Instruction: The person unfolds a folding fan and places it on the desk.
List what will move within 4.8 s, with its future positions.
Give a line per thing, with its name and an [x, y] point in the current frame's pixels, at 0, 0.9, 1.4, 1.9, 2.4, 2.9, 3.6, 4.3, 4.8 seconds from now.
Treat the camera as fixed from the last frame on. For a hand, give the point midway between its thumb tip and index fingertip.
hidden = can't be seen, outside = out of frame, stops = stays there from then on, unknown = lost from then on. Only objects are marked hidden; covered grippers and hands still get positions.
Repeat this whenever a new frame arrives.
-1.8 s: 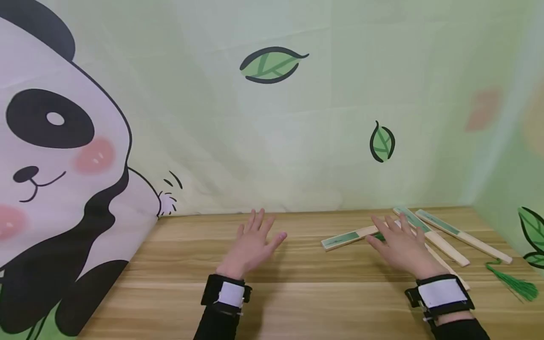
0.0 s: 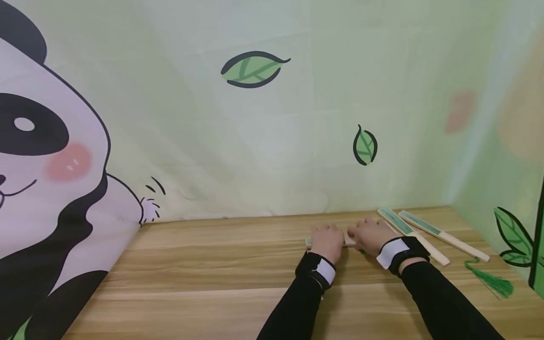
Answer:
green folding fan with tassel: [347, 242] [318, 231] [292, 230] [289, 230] [290, 234] [291, 240] [295, 242] stops
left hand: [329, 237] [299, 223] [280, 223] [279, 222] [284, 228] [288, 235] stops
right hand: [344, 238] [316, 233] [290, 235] [283, 233] [281, 231] [286, 236] [291, 236] [293, 234] [297, 235]

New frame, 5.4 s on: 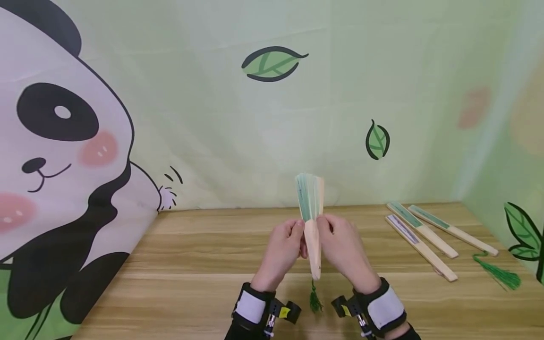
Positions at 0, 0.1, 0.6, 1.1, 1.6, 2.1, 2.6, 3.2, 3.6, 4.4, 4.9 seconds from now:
green folding fan with tassel: [311, 224] [313, 221] [312, 218] [314, 214] [314, 212] [315, 210] [314, 208] [315, 205] [315, 204] [315, 200] [315, 198]
left hand: [301, 221] [301, 220] [300, 221] [297, 218] [294, 216] [294, 214] [290, 212] [288, 209] [286, 209] stops
right hand: [313, 220] [314, 219] [314, 216] [320, 213] [322, 211] [325, 210] [326, 209] [330, 207] [331, 206] [334, 204] [338, 202]

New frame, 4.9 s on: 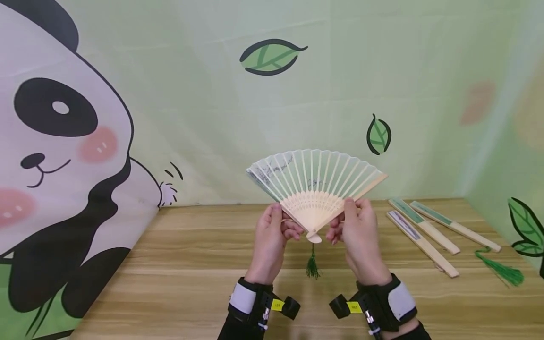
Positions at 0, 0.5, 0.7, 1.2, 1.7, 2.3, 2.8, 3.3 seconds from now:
green folding fan with tassel: [314, 194] [314, 191] [315, 188] [316, 186] [318, 179] [320, 177] stops
right hand: [337, 198] [340, 196] [341, 196] [344, 196] [350, 195] stops

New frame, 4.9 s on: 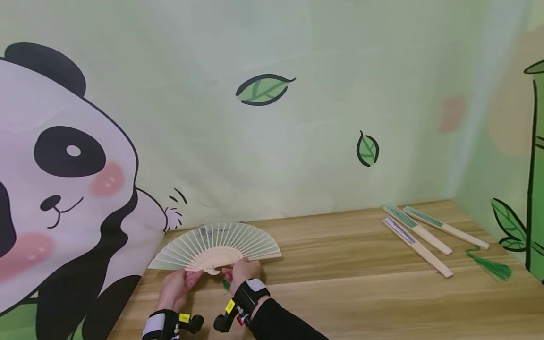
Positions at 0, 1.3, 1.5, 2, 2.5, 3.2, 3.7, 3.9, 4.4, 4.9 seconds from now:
purple floral folding fan: [416, 246] [416, 246] [416, 246] [416, 246] [416, 246] [416, 246] [409, 239] [406, 236] [397, 228] [361, 233]
right hand: [241, 252] [238, 254] [248, 244] [319, 246] [378, 237] [411, 244] unknown

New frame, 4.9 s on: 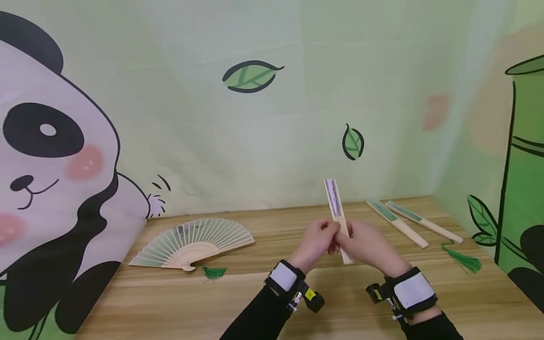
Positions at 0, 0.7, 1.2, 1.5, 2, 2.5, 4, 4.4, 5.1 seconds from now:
purple floral folding fan: [340, 222] [302, 224] [296, 223] [294, 224] [294, 222] [291, 215] [293, 208] [294, 206] [296, 203]
left hand: [332, 225] [301, 227] [294, 227] [294, 228] [291, 226] [283, 220] [278, 216] stops
right hand: [329, 232] [300, 227] [295, 222] [295, 222] [295, 220] [299, 217] [308, 211] [311, 210] [314, 209]

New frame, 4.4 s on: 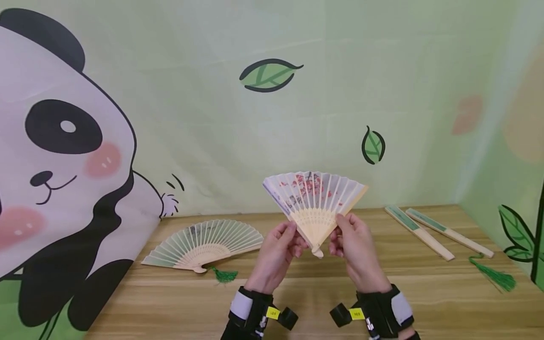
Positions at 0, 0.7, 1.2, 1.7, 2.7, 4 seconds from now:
right hand: [328, 216] [332, 214] [332, 213] [336, 212] [340, 211] [347, 213]

